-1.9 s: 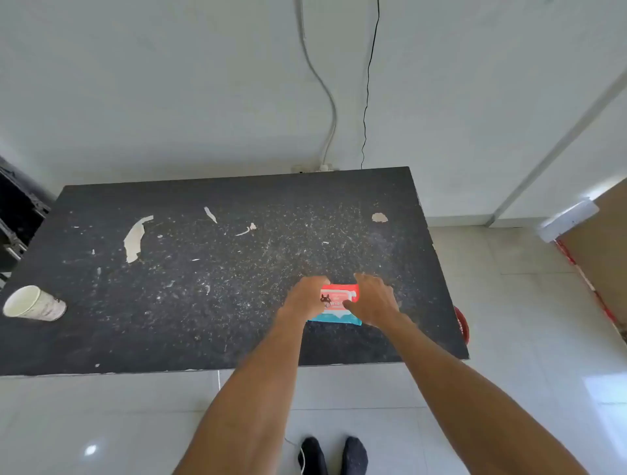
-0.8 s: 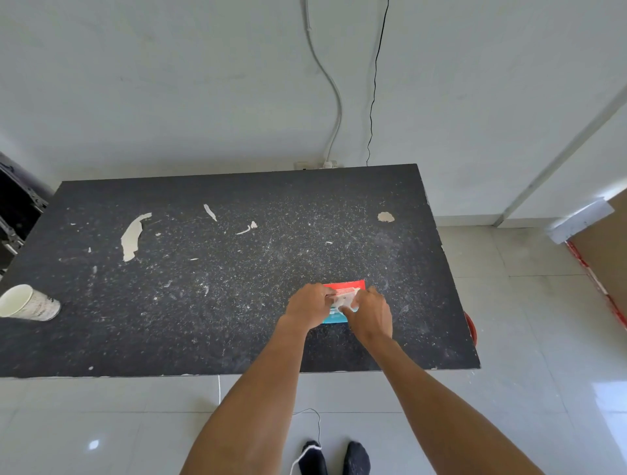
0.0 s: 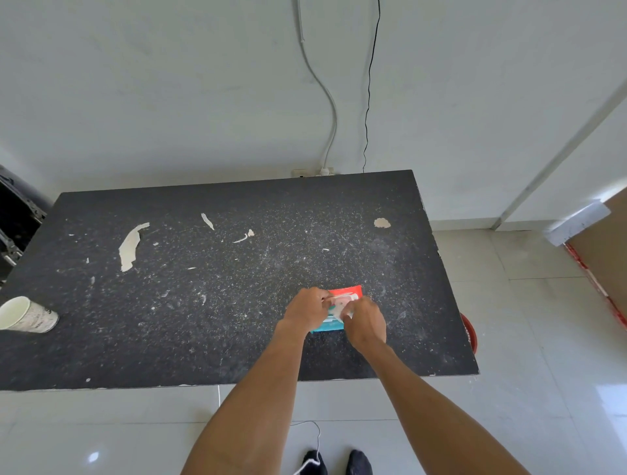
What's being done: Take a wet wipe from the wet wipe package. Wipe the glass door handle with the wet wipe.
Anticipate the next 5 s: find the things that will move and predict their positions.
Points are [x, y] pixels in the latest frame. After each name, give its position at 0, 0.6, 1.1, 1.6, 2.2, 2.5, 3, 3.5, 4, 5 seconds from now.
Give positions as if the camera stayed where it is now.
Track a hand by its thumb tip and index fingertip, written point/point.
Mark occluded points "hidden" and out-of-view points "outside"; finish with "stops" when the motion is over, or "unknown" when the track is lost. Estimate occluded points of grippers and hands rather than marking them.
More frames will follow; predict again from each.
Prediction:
red and teal wet wipe package: [336, 309] [335, 309] [336, 311] [339, 327] [339, 327] [339, 327] [339, 327] [339, 327] hidden hidden
white wet wipe: hidden [359, 301] [381, 294] [360, 267] [370, 90] outside outside hidden hidden hidden
left hand: [332, 299]/[331, 293] [330, 307]/[330, 296] [330, 325]/[336, 305] [333, 287]/[333, 255] [349, 111]/[351, 111] outside outside unknown
right hand: [344, 310]/[345, 305] [361, 302]/[365, 303] [386, 287]/[387, 294] [369, 261]/[371, 267] [396, 91]/[376, 100] outside unknown

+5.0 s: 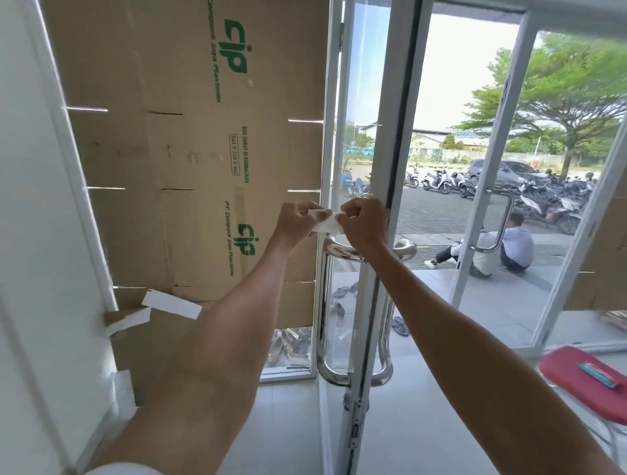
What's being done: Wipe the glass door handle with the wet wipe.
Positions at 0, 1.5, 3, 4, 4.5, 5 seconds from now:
white wet wipe: [329, 224] [398, 249] [428, 249] [453, 249] [444, 246] [435, 241]
left hand: [328, 213]/[327, 217] [387, 257]/[396, 245] [429, 253]/[430, 242] [448, 257]/[459, 241] [442, 254]/[447, 237] [436, 251]/[436, 232]
right hand: [342, 218]/[342, 214] [416, 217]/[444, 203] [460, 215]/[478, 214] [479, 214]/[498, 211] [489, 213]/[506, 209] [499, 213]/[513, 209]

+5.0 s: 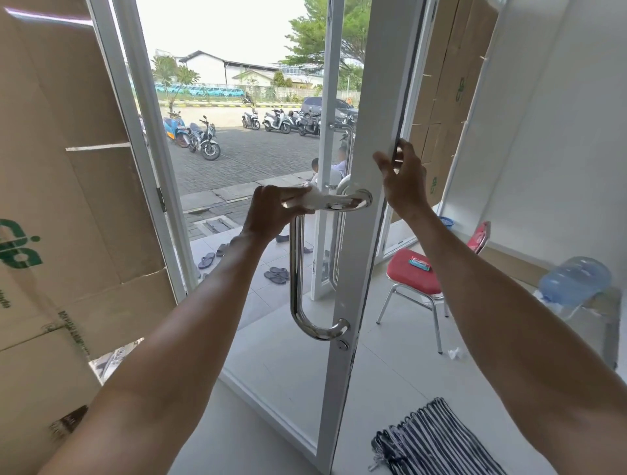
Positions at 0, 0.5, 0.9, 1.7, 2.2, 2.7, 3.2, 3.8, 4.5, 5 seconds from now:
white wet wipe: [310, 200] [296, 236] [295, 214] [294, 221] [294, 265] [295, 236] [291, 296] [288, 275] [292, 290] [294, 310]
left hand: [313, 213]/[307, 187] [309, 238]/[297, 243] [309, 217]/[296, 216] [308, 226]/[295, 221] [308, 270]/[298, 270] [309, 241]/[299, 237] [302, 299]/[294, 300] [301, 278]/[291, 273] [304, 291]/[297, 293] [308, 309]/[298, 311]
right hand: [376, 151]/[387, 143] [380, 151]/[389, 144] [377, 151]/[388, 144] [377, 151]/[387, 145] [377, 153]/[381, 160] [372, 161]/[384, 162] [366, 169]/[379, 168] [361, 181]/[382, 177] [369, 184]/[387, 181] [371, 185]/[382, 183]

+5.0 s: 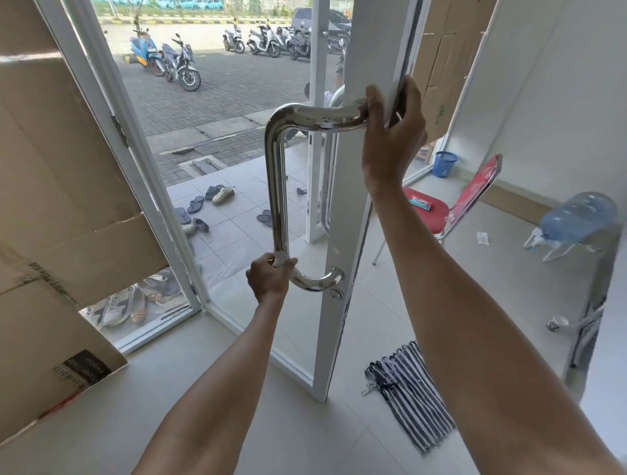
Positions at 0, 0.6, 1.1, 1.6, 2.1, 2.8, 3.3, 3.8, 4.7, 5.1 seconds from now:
white wet wipe: [281, 260] [287, 269] [275, 224] [278, 251] [272, 201] [271, 161] [274, 203] [270, 141] [327, 129] [336, 127]
left hand: [297, 258]/[286, 260] [286, 262]/[294, 279] [293, 222]/[278, 225] [295, 252]/[282, 252] [295, 205]/[273, 206] [293, 162]/[268, 152] [296, 205]/[282, 209] [289, 159]/[278, 140] [331, 138]/[327, 111] [355, 119]/[364, 121]
right hand: [377, 88]/[393, 87] [377, 85]/[399, 81] [377, 88]/[391, 88] [374, 84]/[385, 86] [377, 84]/[395, 84] [377, 84]/[388, 85] [376, 85]/[385, 90] [377, 82]/[387, 90] [375, 79]/[388, 82] [380, 84]/[401, 77]

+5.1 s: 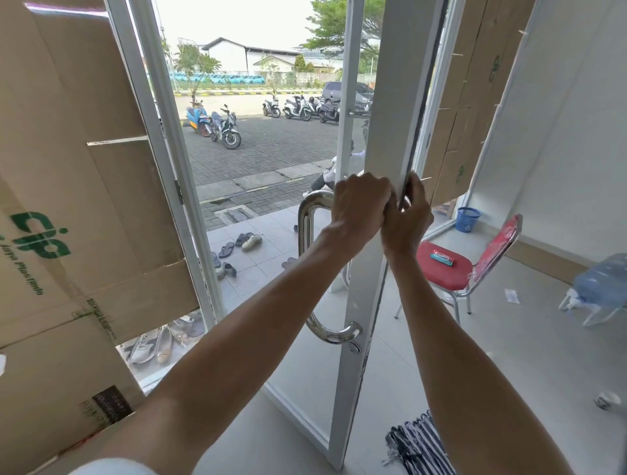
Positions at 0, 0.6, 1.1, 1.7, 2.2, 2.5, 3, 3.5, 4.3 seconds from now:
white wet wipe: [357, 209] [369, 209] hidden hidden hidden [353, 205] [313, 206] [305, 218] [299, 287]
left hand: [372, 205]/[378, 206] [362, 194]/[367, 198] [375, 196]/[368, 190] [380, 195]/[379, 196] [377, 200]/[381, 195] [354, 214]/[352, 194] [319, 207]/[314, 183] [311, 217]/[298, 229] [308, 283]/[298, 290]
right hand: [391, 181]/[408, 173] [387, 184]/[405, 174] [384, 189]/[403, 175] [387, 190]/[405, 176] [387, 189]/[406, 175] [384, 183]/[398, 174] [382, 183]/[396, 176] [379, 185]/[395, 178] [373, 187]/[394, 178]

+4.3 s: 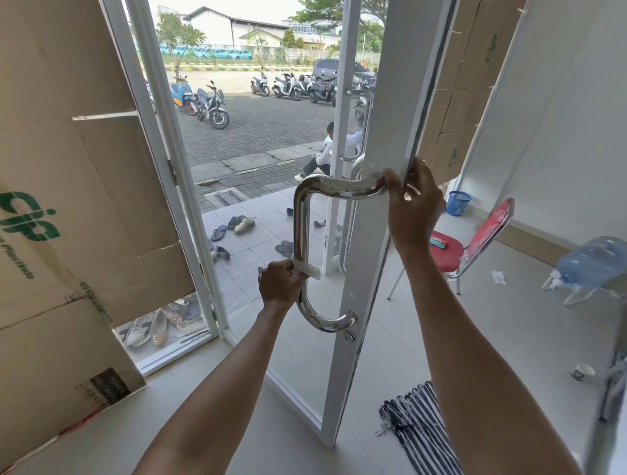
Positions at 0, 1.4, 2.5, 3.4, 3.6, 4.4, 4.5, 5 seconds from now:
white wet wipe: [306, 268] [305, 292] [307, 301] [308, 314] [314, 321] [305, 321] [306, 332] [307, 316]
left hand: [315, 264]/[305, 271] [316, 297]/[309, 292] [317, 308]/[315, 303] [321, 318]/[312, 323] [330, 323]/[317, 330] [307, 316]/[298, 317] [305, 301]/[281, 289] [309, 292]/[300, 282]
right hand: [388, 166]/[408, 158] [397, 179]/[418, 168] [377, 288]/[365, 265] [352, 343]/[342, 322] [350, 345]/[340, 323] [307, 333]/[312, 324] [319, 336]/[318, 334] [310, 327]/[308, 311]

